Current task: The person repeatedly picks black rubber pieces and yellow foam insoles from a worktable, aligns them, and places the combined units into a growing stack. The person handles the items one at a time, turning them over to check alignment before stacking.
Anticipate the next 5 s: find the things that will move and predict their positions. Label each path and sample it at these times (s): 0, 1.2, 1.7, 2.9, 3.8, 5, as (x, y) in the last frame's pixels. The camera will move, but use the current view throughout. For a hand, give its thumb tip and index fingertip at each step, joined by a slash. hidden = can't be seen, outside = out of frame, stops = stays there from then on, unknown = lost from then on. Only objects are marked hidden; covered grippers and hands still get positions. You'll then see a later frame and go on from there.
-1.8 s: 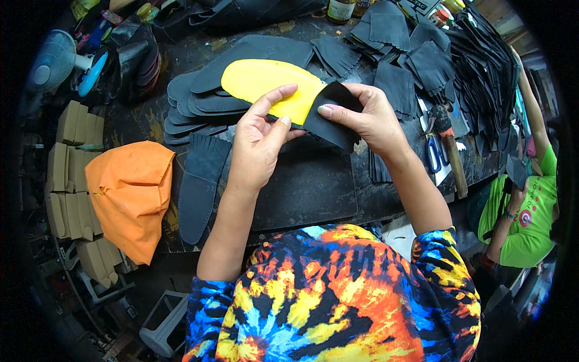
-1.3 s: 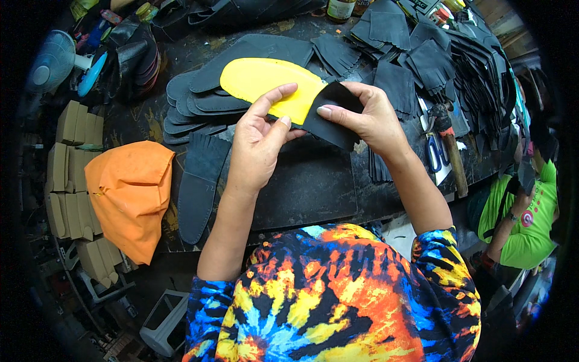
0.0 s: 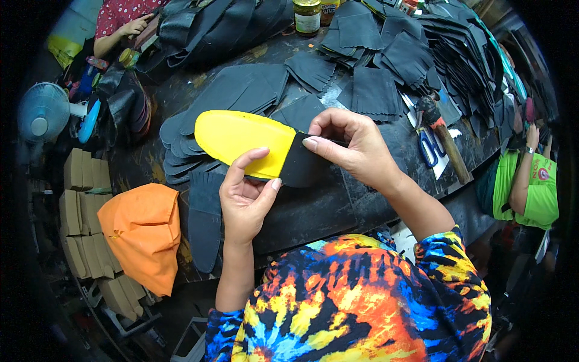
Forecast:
yellow and black insole: (244, 141) (255, 130) (269, 134) (295, 161) (293, 213) (268, 215)
black fringed rubber piece: (306, 163) (308, 177) (315, 178) (309, 190) (350, 207) (326, 180)
wooden-handled hammer: (444, 136) (444, 136) (444, 136) (444, 136) (444, 136) (351, 201)
left hand: (279, 181)/(265, 148) (286, 175)/(273, 144) (269, 163)/(280, 143) (281, 162)/(287, 152) (303, 193)/(298, 178) (279, 195)/(267, 186)
right hand: (309, 146)/(313, 139) (299, 155)/(302, 153) (326, 125)/(320, 128) (339, 145)/(318, 136) (344, 183)/(327, 141) (358, 219)/(353, 196)

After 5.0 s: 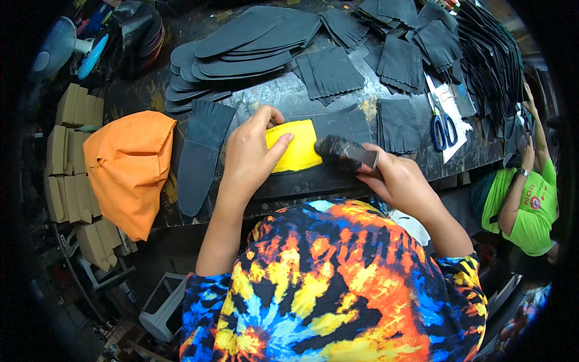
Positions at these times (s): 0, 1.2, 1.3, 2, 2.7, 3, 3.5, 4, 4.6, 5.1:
yellow and black insole: (279, 148) (187, 185) (190, 183) (180, 172) (191, 179) stops
black fringed rubber piece: (342, 129) (202, 129) (204, 127) stops
wooden-handled hammer: (362, 158) (456, 119) (456, 119) (461, 118) (460, 126) stops
yellow and black insole: (237, 32) (237, 32) (237, 32) (237, 32) (237, 32) (235, 25) (261, 62) (312, 94) (336, 76) (318, 110)
left hand: (288, 137)/(277, 125) (208, 181)/(183, 166) (209, 181)/(188, 168) (196, 168)/(184, 158) (178, 167)/(171, 159) (215, 43)/(202, 19) (259, 97)/(254, 43) (292, 139)/(270, 94) (319, 117)/(305, 74) (325, 113)/(308, 66)
right hand: (365, 179)/(366, 153) (454, 126)/(461, 109) (455, 126)/(462, 109) (454, 107)/(462, 86) (378, 128)/(373, 105) (317, 157)/(316, 143) (338, 124)/(325, 92) (358, 89)/(349, 75) (396, 83)/(376, 69) (362, 110)/(344, 95)

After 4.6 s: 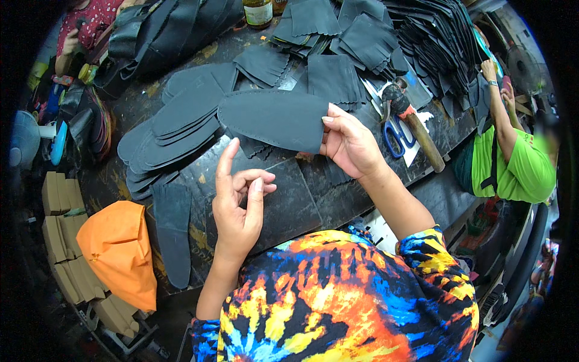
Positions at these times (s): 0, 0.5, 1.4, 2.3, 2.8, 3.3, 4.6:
yellow and black insole: (274, 120) (263, 163) (224, 173) (215, 160) (190, 134) (179, 144) (227, 125)
black fringed rubber piece: hidden hidden hidden (335, 86) (335, 86) (338, 68) (294, 148)
black fringed rubber piece: (332, 79) (332, 79) (333, 81) (378, 95) (376, 83) hidden (365, 100)
left hand: (257, 180)/(234, 143) (258, 177)/(233, 136) (191, 174)/(201, 177) (215, 184)/(206, 161) (173, 171)/(180, 147) (157, 176)/(169, 151) (247, 160)/(238, 129)
right hand: (327, 115)/(305, 107) (296, 158)/(278, 146) (343, 75)/(343, 57) (384, 78)/(375, 69) (351, 84)/(350, 62) (354, 78)/(354, 66) (277, 149)/(274, 142)

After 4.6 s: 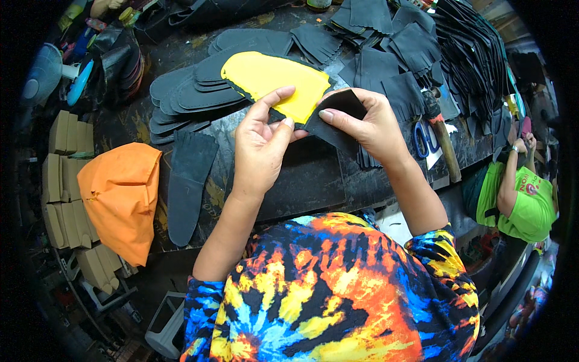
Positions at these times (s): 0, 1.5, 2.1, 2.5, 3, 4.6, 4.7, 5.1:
yellow and black insole: (274, 84) (272, 89) (266, 97) (266, 97) (267, 98) (301, 174) (301, 174) (293, 168)
black fringed rubber piece: (337, 119) (333, 129) (325, 136) (325, 136) (323, 136) (306, 105) (305, 112) (318, 113)
left hand: (292, 118)/(289, 88) (300, 132)/(285, 95) (291, 148)/(276, 109) (291, 150)/(278, 111) (291, 152)/(279, 113) (290, 127)/(301, 118) (291, 127)/(301, 118) (288, 149)/(291, 127)
right hand: (324, 114)/(321, 108) (321, 119)/(328, 99) (336, 118)/(341, 112) (334, 116)/(341, 110) (335, 119)/(336, 110) (320, 134)/(314, 126) (319, 134)/(314, 126) (365, 131)/(365, 111)

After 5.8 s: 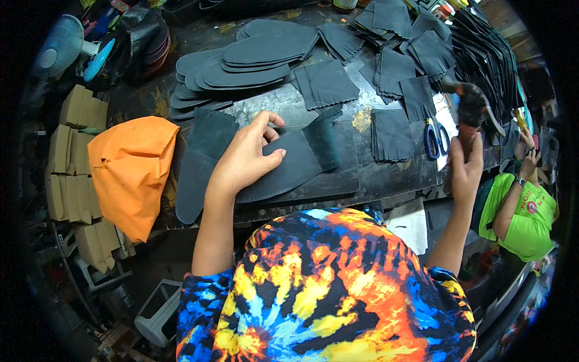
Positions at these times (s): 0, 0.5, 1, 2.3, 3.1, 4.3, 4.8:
wooden-handled hammer: (468, 131) (353, 167) (360, 176) (465, 131) (476, 138) stops
yellow and black insole: (276, 169) (277, 171) (276, 172) (196, 193) stops
black fringed rubber piece: (324, 138) (326, 129) (327, 135) (206, 136) stops
yellow and black insole: (264, 48) (264, 48) (264, 48) (264, 48) (310, 124) (283, 88) (304, 68)
black fringed rubber piece: (417, 98) (417, 98) (417, 98) (417, 98) (417, 98) (417, 98) (434, 110)
left hand: (281, 154)/(280, 127) (284, 153)/(283, 127) (290, 153)/(287, 115) (209, 68)/(197, 45) (319, 106)/(305, 85) (311, 116)/(306, 76) (329, 98)/(324, 60)
right hand: (449, 145)/(456, 131) (362, 180)/(361, 155) (373, 185)/(371, 166) (459, 132)/(469, 125) (388, 145)/(382, 103) (420, 94)/(436, 92) (429, 107)/(436, 92)

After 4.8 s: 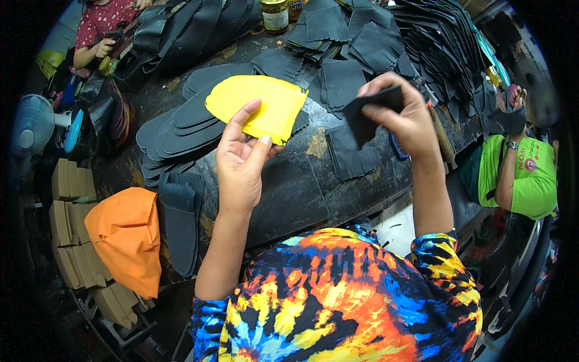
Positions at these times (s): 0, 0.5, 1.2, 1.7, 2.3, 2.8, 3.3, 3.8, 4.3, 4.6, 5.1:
yellow and black insole: (258, 107) (266, 102) (266, 99) (263, 95) (263, 98) (263, 106) (259, 116) (260, 120) (261, 121) (261, 122) (269, 117)
black fringed rubber piece: (371, 113) (326, 135) (324, 128) (323, 127) (322, 130) (319, 140) (313, 146) (313, 149) (312, 150) (313, 151) (313, 168)
left hand: (270, 136)/(258, 103) (277, 132)/(270, 100) (279, 128)/(271, 97) (277, 125)/(269, 93) (284, 132)/(270, 97) (291, 142)/(268, 103) (284, 158)/(266, 119) (285, 164)/(269, 125) (286, 165)/(270, 127) (286, 166)/(271, 128) (293, 163)/(277, 123)
right hand: (364, 112)/(367, 95) (311, 133)/(307, 122) (309, 127)/(307, 119) (308, 124)/(306, 113) (307, 128)/(305, 113) (310, 134)/(313, 117) (319, 127)/(324, 121) (320, 127)/(327, 125) (320, 127)/(329, 128) (320, 128)/(329, 129) (305, 142)/(310, 141)

